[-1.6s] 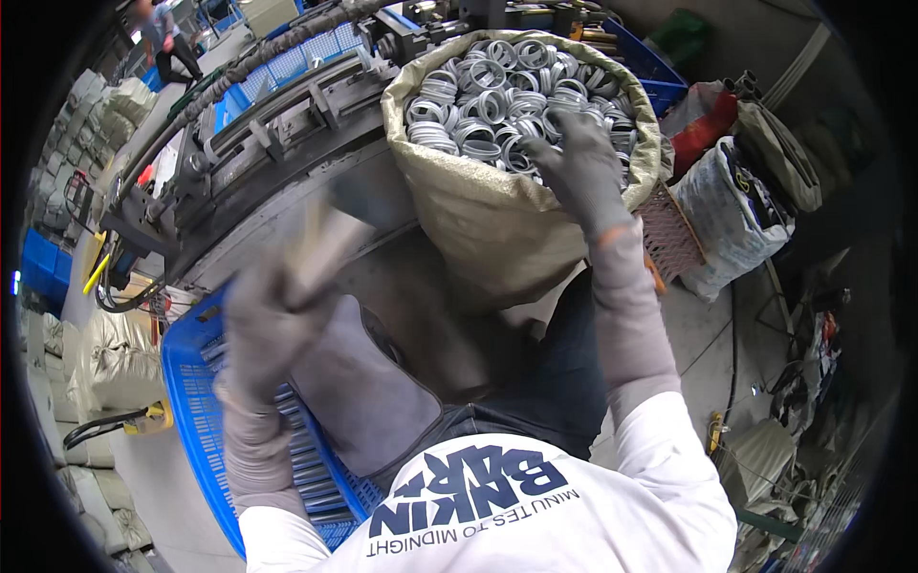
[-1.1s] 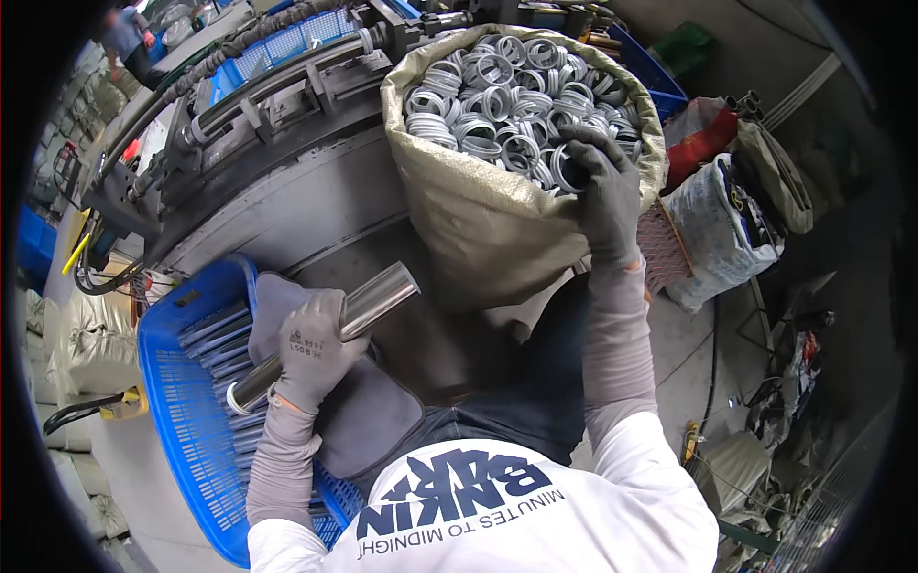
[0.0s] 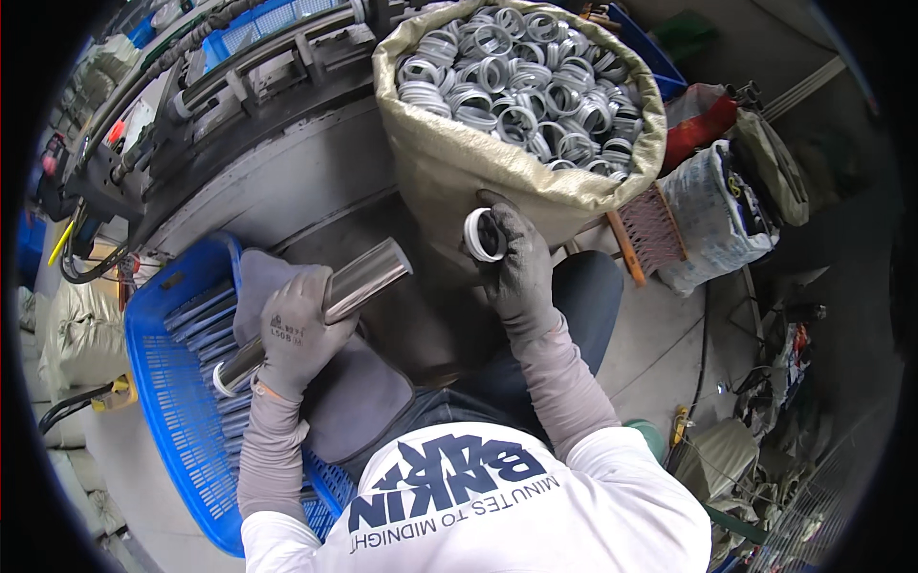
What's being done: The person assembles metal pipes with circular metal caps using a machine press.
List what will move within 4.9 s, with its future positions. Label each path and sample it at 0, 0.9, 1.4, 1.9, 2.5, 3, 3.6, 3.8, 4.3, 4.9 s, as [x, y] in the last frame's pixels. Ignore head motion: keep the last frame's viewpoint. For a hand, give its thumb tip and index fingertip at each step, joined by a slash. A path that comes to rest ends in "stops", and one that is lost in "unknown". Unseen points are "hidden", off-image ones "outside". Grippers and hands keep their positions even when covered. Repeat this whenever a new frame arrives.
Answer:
shiny steel pipe: [313, 318] [314, 312] [313, 316] [313, 322] [312, 317] [267, 188] [269, 38] [257, 62] hidden hidden
silver ring cap: [483, 235] [410, 249] [412, 254] [415, 258] [405, 259] [377, 119] [373, 7] [360, 21] hidden hidden
silver ring cap: hidden hidden hidden hidden hidden hidden [465, 262] [440, 280] [478, 233] [433, 256]
left hand: [347, 310]/[332, 276] [351, 312]/[334, 278] [354, 314]/[338, 279] [356, 313]/[339, 278] [340, 332]/[325, 279] [265, 206]/[256, 166] [269, 48]/[267, 27] [258, 66]/[260, 46] [198, 364]/[187, 349] [286, 429]/[281, 411]
right hand: [478, 234]/[477, 201] [414, 250]/[405, 232] [411, 251]/[404, 233] [402, 241]/[385, 233] [402, 234]/[394, 228] [534, 125]/[546, 121] [491, 270]/[455, 209] [451, 279]/[421, 260] [497, 223]/[466, 219] [452, 225]/[414, 236]

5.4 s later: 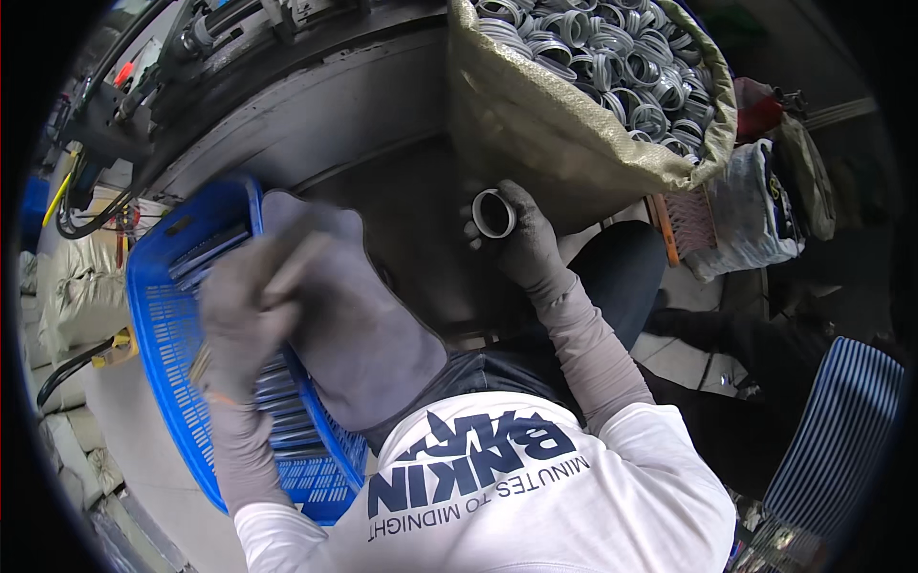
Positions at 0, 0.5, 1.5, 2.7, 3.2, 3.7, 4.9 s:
silver ring cap: [493, 213] [494, 229] [487, 227] [252, 331] [255, 330] [253, 328] [261, 321]
shiny steel pipe: [261, 305] [370, 276] [307, 170] [379, 264] [389, 269] [392, 266] [362, 260]
silver ring cap: hidden hidden hidden [661, 193] [524, 225] [523, 220] [457, 212]
left hand: [285, 297]/[271, 238] [412, 277]/[411, 235] [315, 205]/[297, 153] [393, 276]/[388, 224] [403, 284]/[401, 228] [408, 279]/[406, 223] [372, 296]/[374, 229]
right hand: [507, 187]/[467, 191] [498, 201]/[469, 204] [483, 212]/[480, 193] [700, 190]/[658, 108] [527, 203]/[493, 160] [542, 176]/[509, 166] [565, 192]/[493, 169]

